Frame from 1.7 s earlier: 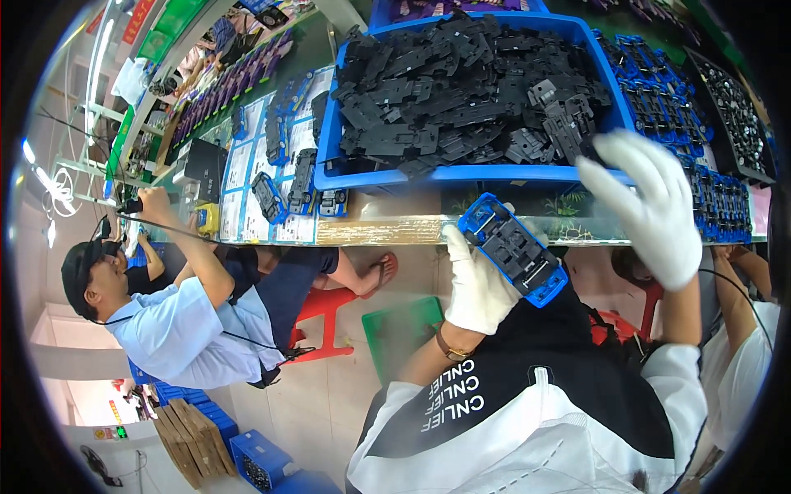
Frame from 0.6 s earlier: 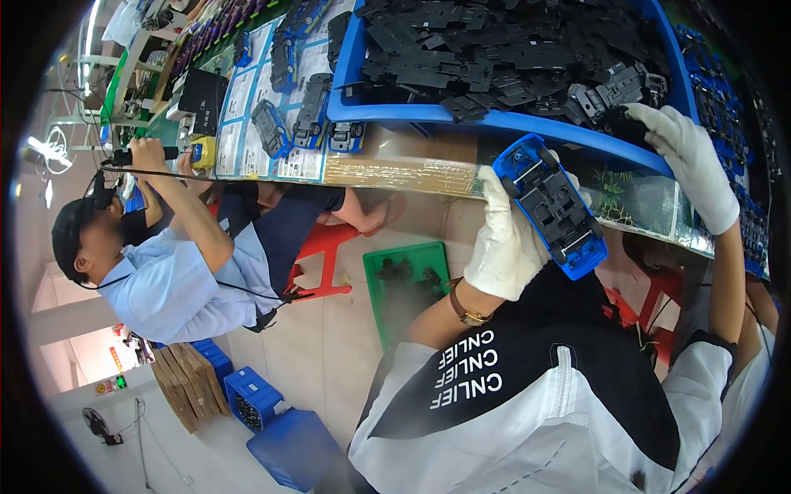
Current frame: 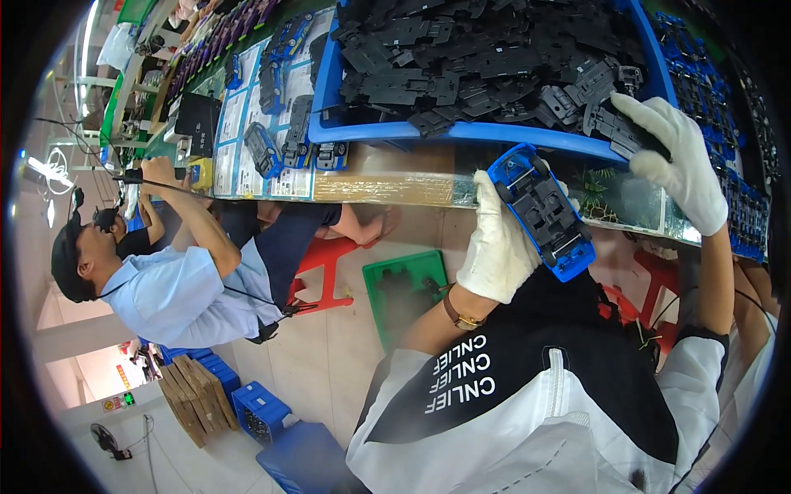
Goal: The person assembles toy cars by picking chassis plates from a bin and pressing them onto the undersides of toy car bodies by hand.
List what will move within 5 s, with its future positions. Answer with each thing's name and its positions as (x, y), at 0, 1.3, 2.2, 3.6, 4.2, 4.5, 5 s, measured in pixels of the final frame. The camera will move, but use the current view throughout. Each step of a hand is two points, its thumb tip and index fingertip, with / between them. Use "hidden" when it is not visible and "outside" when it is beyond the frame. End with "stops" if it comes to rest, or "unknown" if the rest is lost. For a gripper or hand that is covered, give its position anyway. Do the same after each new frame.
blue toy car body: (541, 212) (559, 201) (557, 206) (552, 203) (565, 206) (518, 212) (245, 194)
black chassis plate: (617, 128) (561, 203) (556, 208) (552, 205) (564, 209) (516, 215) (245, 193)
left hand: (468, 174)/(540, 167) (518, 204)/(556, 168) (540, 195)/(539, 163) (539, 190)/(538, 172) (558, 206)/(558, 176) (527, 217)/(516, 181) (234, 200)/(229, 197)
right hand: (637, 140)/(627, 103) (562, 226)/(567, 189) (580, 252)/(592, 193) (586, 251)/(590, 196) (601, 240)/(595, 203) (584, 253)/(582, 202) (590, 234)/(584, 216)

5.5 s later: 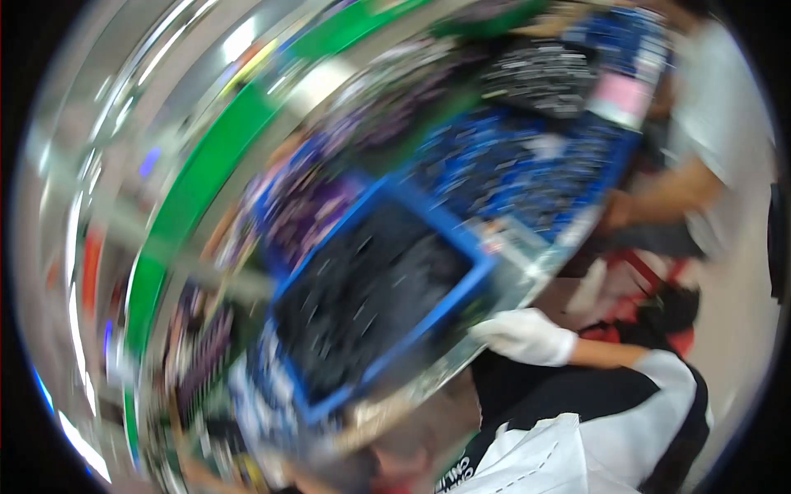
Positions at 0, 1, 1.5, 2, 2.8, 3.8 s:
blue toy car body: hidden (546, 216) (546, 216) (546, 216) (499, 328) (445, 371)
left hand: (272, 376)/(269, 367) (526, 193)/(528, 180) (477, 307)/(471, 287) (452, 388)/(443, 371) (419, 363)/(457, 303) (376, 393)/(406, 355)
right hand: (493, 340)/(485, 331) (517, 293)/(516, 293) (540, 302)/(534, 295) (585, 254)/(581, 241) (535, 356)/(534, 341) (399, 246)/(391, 242)

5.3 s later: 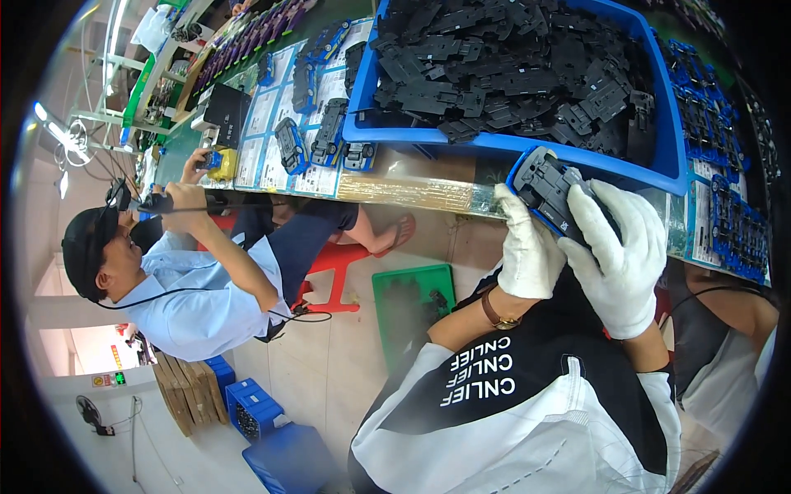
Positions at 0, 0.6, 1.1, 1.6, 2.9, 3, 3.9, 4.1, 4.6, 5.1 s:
blue toy car body: (559, 201) (550, 203) (547, 209) (544, 214) (282, 160) (281, 158) (275, 142) stops
black chassis plate: (559, 199) (550, 203) (547, 212) (544, 216) (280, 158) (280, 156) (274, 141) stops
blue toy car body: hidden hidden hidden hidden hidden hidden (726, 228) (700, 221) (547, 215) (547, 209)
left hand: (497, 189)/(551, 160) (558, 196)/(541, 159) (550, 200)/(535, 157) (560, 213)/(539, 159) (272, 159)/(270, 157) (243, 163)/(237, 171) (553, 236)/(572, 220) (595, 232)/(640, 195) (462, 184)/(530, 162) (465, 180)/(533, 158)
right hand: (578, 243)/(584, 192) (588, 243)/(589, 207) (586, 248)/(590, 203) (605, 237)/(593, 206) (616, 261)/(614, 244) (620, 249)/(620, 235) (717, 268)/(726, 268) (692, 283)/(704, 278) (636, 137)/(634, 118) (652, 87)/(636, 65)

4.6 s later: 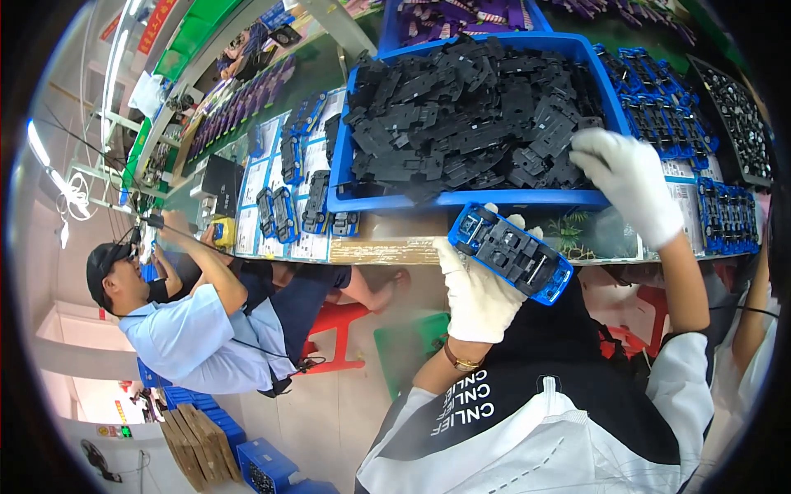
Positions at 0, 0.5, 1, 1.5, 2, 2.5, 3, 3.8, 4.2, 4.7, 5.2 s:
blue toy car body: (510, 253) (491, 247) (506, 240) (527, 241) (530, 245) (526, 244) (545, 251) (541, 249) (490, 260) (260, 259) hidden
black chassis plate: hidden (577, 127) (578, 155) (522, 237) (531, 245) (526, 246) (545, 253) (540, 251) (487, 264) (258, 258) hidden
left hand: (430, 239)/(490, 209) (433, 235)/(492, 204) (442, 233)/(504, 199) (479, 243)/(529, 203) (497, 251)/(535, 210) (526, 237)/(513, 204) (532, 244)/(522, 215) (535, 250)/(531, 222) (519, 263)/(500, 228) (253, 257)/(255, 254) (252, 239)/(243, 235)
right hand: (586, 162)/(581, 145) (595, 109)/(578, 92) (590, 189)/(586, 127) (561, 275)/(555, 222) (551, 278)/(544, 233) (582, 285)/(588, 226) (573, 291)/(579, 237) (577, 286)/(580, 243) (568, 295)/(567, 246) (625, 267)/(620, 247) (624, 270)/(625, 255)

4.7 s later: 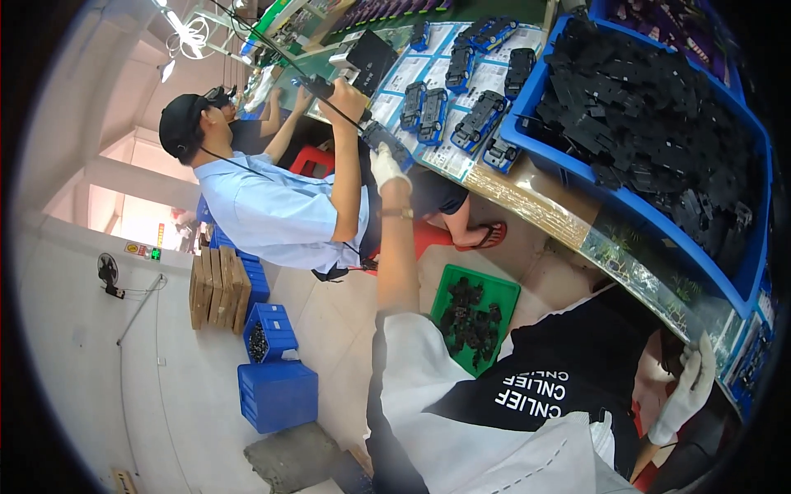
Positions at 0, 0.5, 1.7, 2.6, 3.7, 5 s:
blue toy car body: (387, 146) hidden (494, 114) hidden hidden hidden
black chassis plate: (386, 144) hidden (493, 111) hidden hidden hidden
blue toy car body: hidden hidden (676, 326) (654, 290) (672, 279) (656, 277)
black chassis plate: (736, 236) (736, 236) (736, 236) (742, 285) (676, 289) (649, 280)
left hand: (381, 141)/(383, 139) (382, 124)/(373, 117) (643, 277)/(690, 285) (634, 225)/(674, 260) (638, 241)/(682, 250) (662, 267)/(664, 240)
right hand: (697, 357)/(705, 337) (695, 360)/(704, 348) (661, 401)/(681, 384) (756, 317)/(761, 306) (665, 328)/(697, 301) (659, 334)/(686, 290)

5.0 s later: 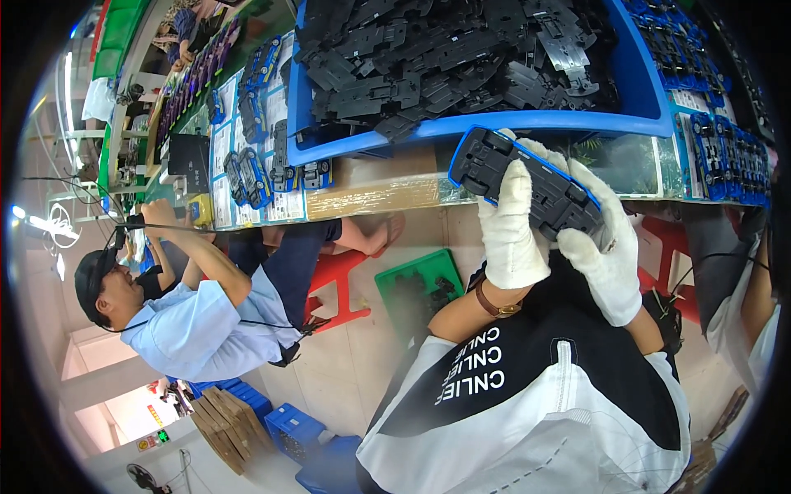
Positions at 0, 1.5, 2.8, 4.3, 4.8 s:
blue toy car body: (525, 184) (515, 197) (520, 209) (526, 206) (512, 205)
black chassis plate: (525, 186) (512, 203) (516, 215) (526, 210) (508, 209)
left hand: (521, 172)/(509, 139) (485, 175)/(485, 148) (491, 184)/(485, 161) (516, 195)/(507, 166) (481, 199)/(477, 175)
right hand: (569, 241)/(575, 165) (574, 230)/(571, 183) (546, 233)/(550, 186) (559, 222)/(559, 191) (577, 235)/(576, 185)

